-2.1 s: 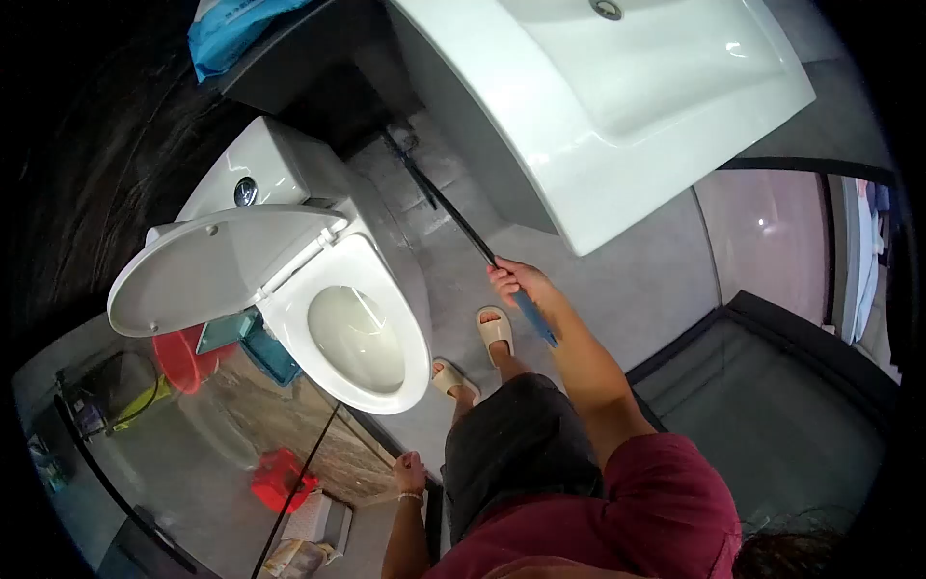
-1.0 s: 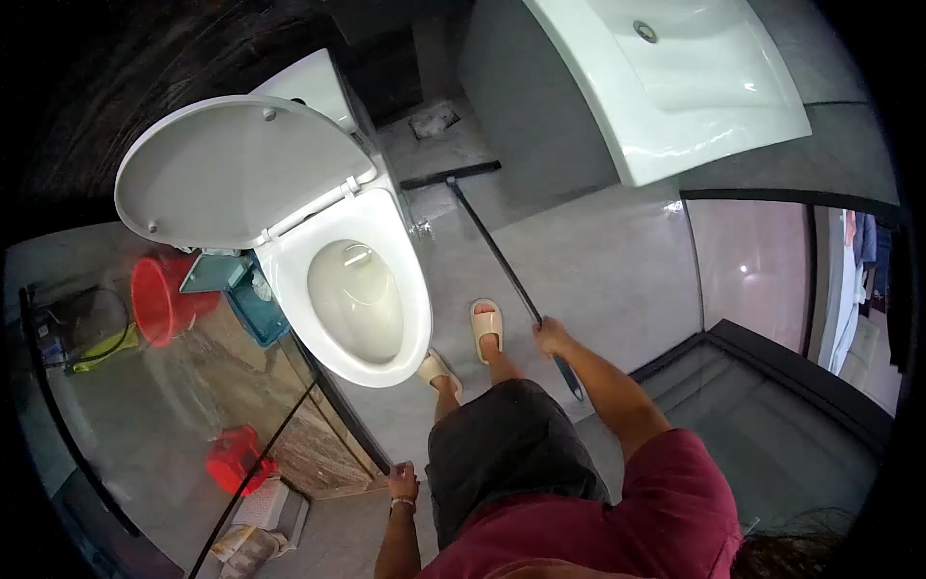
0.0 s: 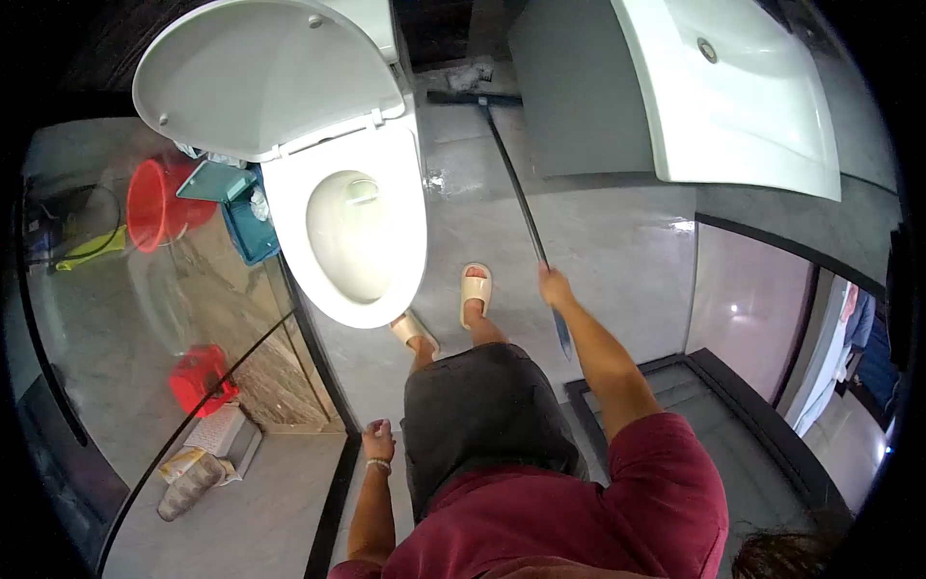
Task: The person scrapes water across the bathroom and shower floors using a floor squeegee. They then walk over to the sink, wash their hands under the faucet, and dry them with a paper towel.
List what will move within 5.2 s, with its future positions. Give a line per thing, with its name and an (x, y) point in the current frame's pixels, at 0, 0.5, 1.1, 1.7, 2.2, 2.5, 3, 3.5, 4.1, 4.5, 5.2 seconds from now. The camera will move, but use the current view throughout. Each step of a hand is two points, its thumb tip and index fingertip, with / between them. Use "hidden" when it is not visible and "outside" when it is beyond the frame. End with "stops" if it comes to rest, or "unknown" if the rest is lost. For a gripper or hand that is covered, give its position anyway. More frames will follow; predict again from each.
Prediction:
long-handled floor squeegee: (517, 188) (526, 268) (509, 248) (483, 428) (286, 511) (221, 482) (157, 421) (136, 365) (127, 351) (125, 348) (144, 335)
blue squeegee handle grip: (563, 333) (576, 405) (551, 363) (566, 459) (323, 515) (245, 485) (167, 415) (127, 348) (117, 367) (123, 351) (116, 372)
left hand: (387, 421)/(385, 423) (393, 422)/(393, 423) (384, 473)/(383, 472) (341, 474)/(343, 471) (326, 491)/(327, 487) (293, 530)/(299, 526) (255, 504)/(260, 506) (191, 451)/(196, 450) (186, 443)/(190, 443) (180, 441)/(184, 441) (184, 381)/(186, 388)
right hand: (542, 268)/(545, 283) (555, 344)/(565, 345) (533, 312)/(537, 328) (512, 443)/(514, 451) (291, 506)/(295, 510) (232, 481)/(234, 485) (164, 420)/(167, 418) (135, 359)/(137, 360) (124, 359)/(129, 357) (126, 346)/(126, 350) (129, 351)/(133, 349)

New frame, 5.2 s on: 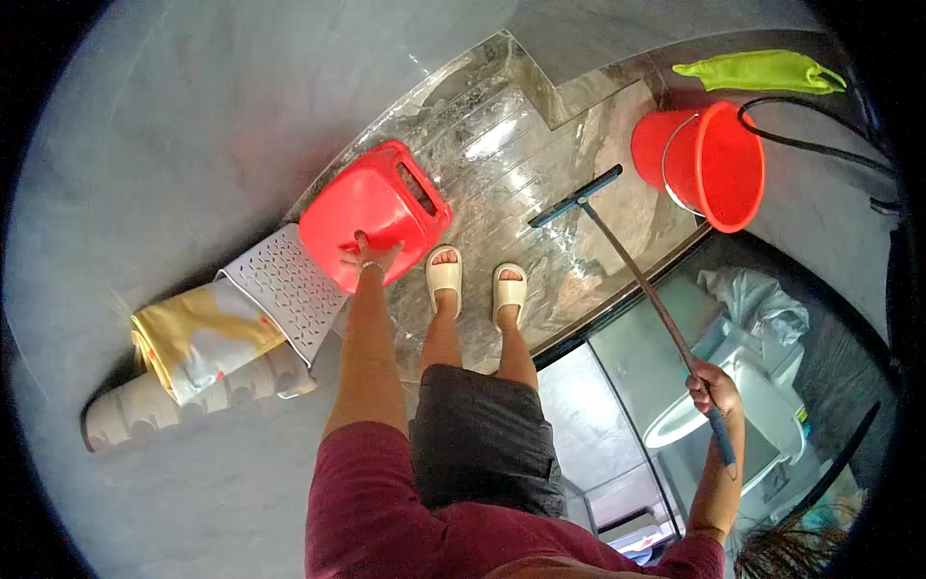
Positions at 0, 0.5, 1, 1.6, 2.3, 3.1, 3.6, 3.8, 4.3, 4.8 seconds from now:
long-handled floor squeegee: (642, 281) (497, 354) (521, 334) (525, 326) (674, 329) (525, 377) (597, 340) (559, 382) (598, 326) (603, 378)
blue squeegee handle grip: (722, 436) (663, 427) (668, 410) (642, 409) (689, 472) hidden hidden hidden hidden (413, 342)
red plastic stool: (375, 217) (400, 380) (401, 412) (404, 373) (383, 219) (376, 229) stops
left hand: (402, 242)/(359, 233) (442, 444)/(394, 445) (424, 460)/(393, 464) (427, 427)/(389, 425) (413, 251)/(370, 239) (433, 322)/(424, 306) (392, 290)/(385, 278) (385, 276)/(378, 267) (382, 310)/(377, 299) (429, 338)/(418, 326)
right hand: (698, 365)/(692, 364) (579, 401)/(570, 380) (591, 371)/(590, 368) (587, 375)/(578, 350) (683, 404)/(681, 389) (491, 456)/(485, 455) (556, 405)/(548, 413) (519, 463)/(513, 470) (561, 394)/(550, 405) (561, 456)/(552, 461)

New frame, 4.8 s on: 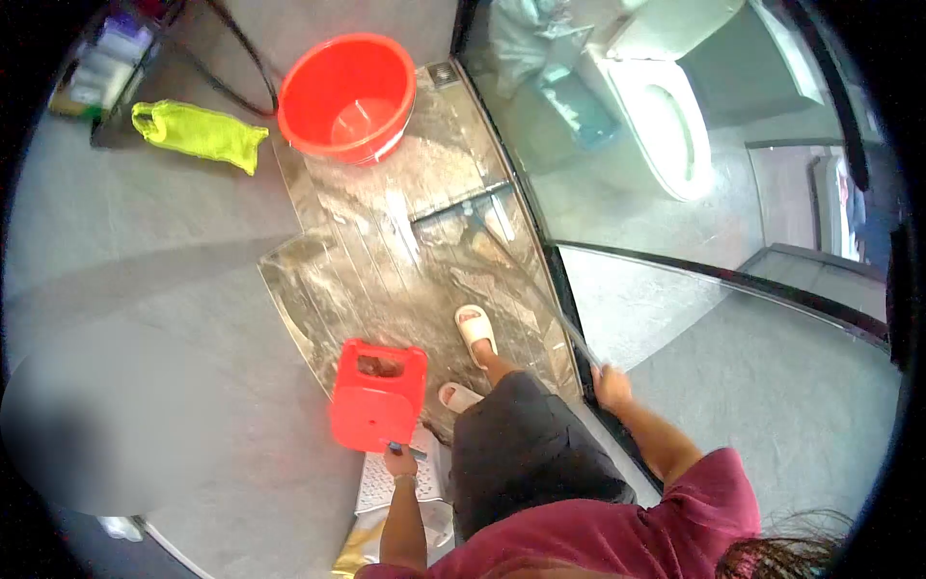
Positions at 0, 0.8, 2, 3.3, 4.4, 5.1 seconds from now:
long-handled floor squeegee: (535, 287) (502, 360) (435, 288) (462, 274) (529, 322) (508, 280)
blue squeegee handle grip: (404, 450) (232, 238) (272, 224) (247, 288) (232, 294) (257, 277)
left hand: (406, 439)/(398, 440) (240, 230)/(237, 233) (281, 226)/(281, 223) (252, 281)/(252, 279) (237, 285)/(239, 283) (261, 272)/(262, 269)
right hand: (594, 367)/(602, 374) (476, 452)/(485, 438) (383, 380)/(388, 374) (447, 390)/(460, 381) (497, 409)/(504, 409) (456, 340)/(456, 346)

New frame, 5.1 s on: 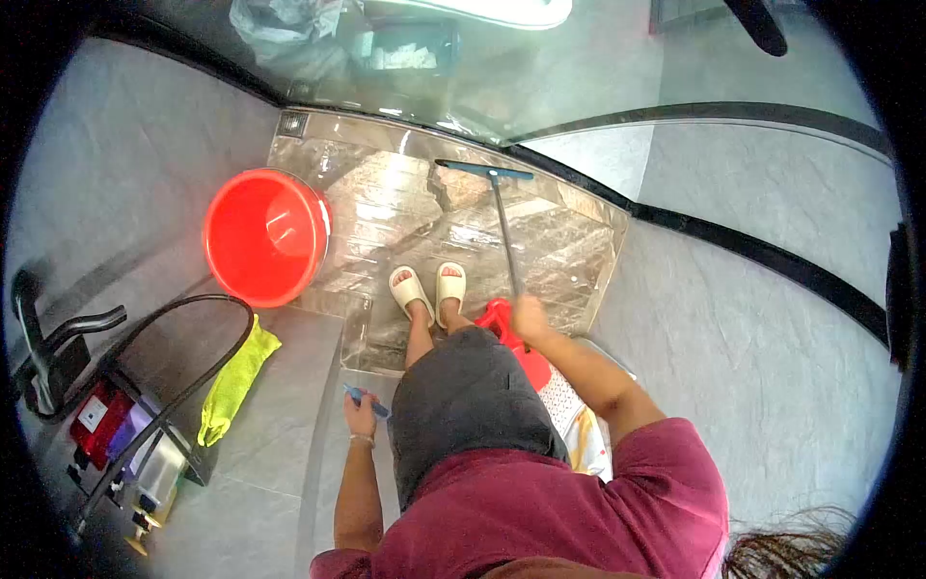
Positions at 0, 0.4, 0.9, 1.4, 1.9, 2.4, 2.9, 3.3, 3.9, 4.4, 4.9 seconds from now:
long-handled floor squeegee: (506, 236) (341, 212) (342, 268) (405, 518) (430, 553) (499, 544) outside outside (358, 541) (335, 556) (335, 556)
blue squeegee handle grip: (368, 401) (356, 415) (274, 429) hidden hidden outside outside outside (324, 568) stops
left hand: (367, 396)/(364, 393) (362, 413)/(361, 411) (315, 374)/(311, 371) (245, 544)/(219, 518) outside (399, 526)/(364, 526) (385, 546)/(386, 542) (340, 527)/(350, 525) (316, 503)/(329, 503) (355, 486)/(367, 483) (352, 417)/(355, 416)
right hand: (514, 309)/(518, 310) (380, 277)/(386, 272) (418, 273)/(426, 279) (346, 343)/(350, 361) (334, 381)/(331, 400) (340, 424)/(334, 440) (370, 496)/(367, 475) (585, 214)/(590, 223) (553, 301)/(552, 284) (400, 213)/(398, 185) (93, 260)/(98, 228)

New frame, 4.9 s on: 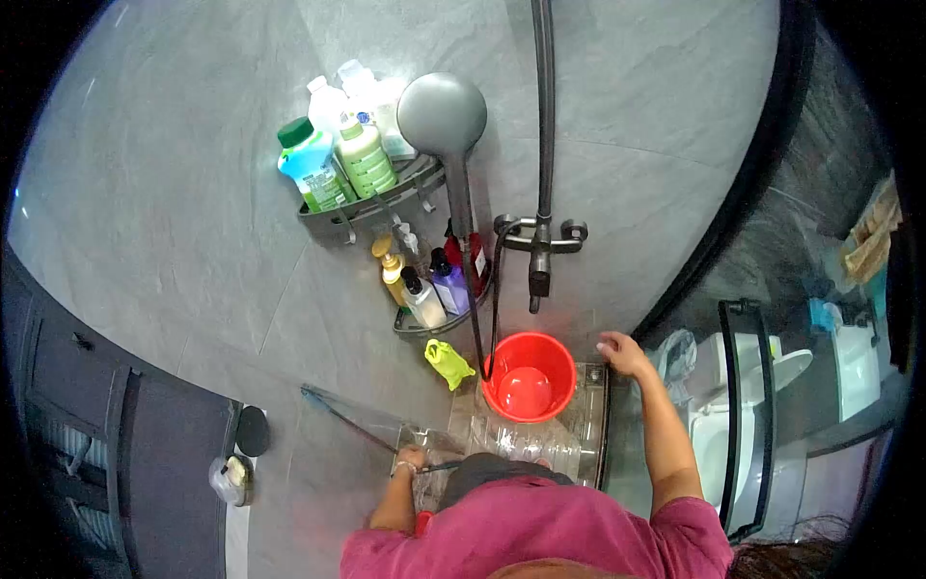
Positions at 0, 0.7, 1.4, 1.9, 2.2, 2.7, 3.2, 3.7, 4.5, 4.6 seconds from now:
gray handheld shower head with hose: (446, 138) (449, 131) (466, 119) (383, 134) (383, 134) (383, 134) (383, 134) hidden hidden hidden
left hand: (425, 450)/(422, 452) (432, 398)/(428, 401) (423, 427)/(421, 434) (403, 455)/(395, 460) (435, 425)/(424, 430) (562, 544)/(554, 537) outside (712, 532)/(705, 535) (804, 435)/(799, 437) (818, 416)/(814, 418)
right hand: (599, 347)/(603, 339) (446, 211)/(467, 182) (492, 196)/(497, 158) (548, 533)/(559, 528) outside outside outside outside (833, 497)/(830, 498) (842, 475)/(839, 477)

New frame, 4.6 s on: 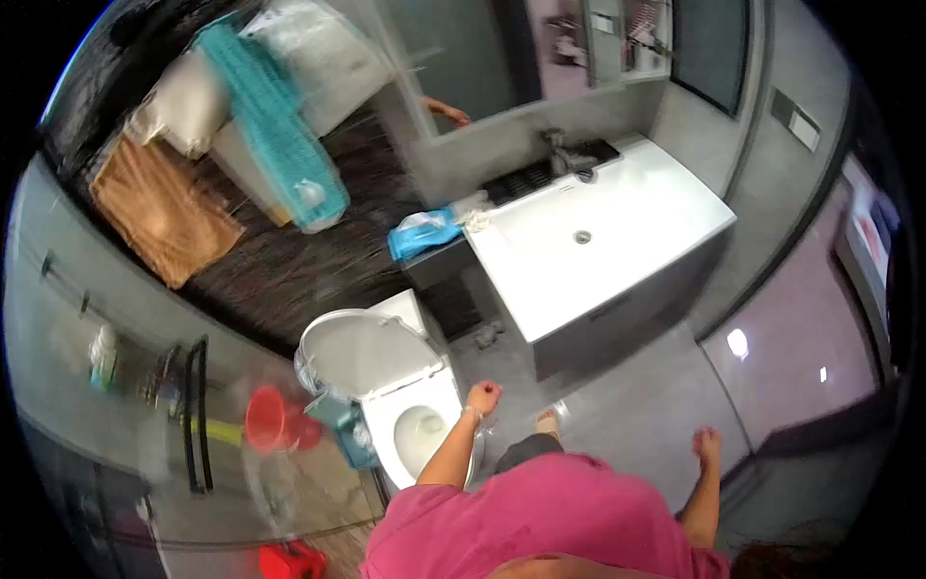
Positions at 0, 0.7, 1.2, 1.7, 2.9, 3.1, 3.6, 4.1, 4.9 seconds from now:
left hand: (499, 386)/(497, 390) (537, 228)/(539, 232) (554, 226)/(560, 228) (568, 223)/(573, 223) (566, 230)/(567, 229) (573, 230)/(572, 227) (573, 219)/(577, 213) (572, 213)/(573, 216) (566, 215)/(571, 213)
right hand: (700, 432)/(697, 435) (614, 142)/(609, 148) (588, 147)/(586, 148) (572, 205)/(569, 211) (572, 213)/(571, 215) (573, 211)/(572, 213) (596, 186)/(593, 192) (584, 144)/(581, 144) (563, 208)/(566, 216)

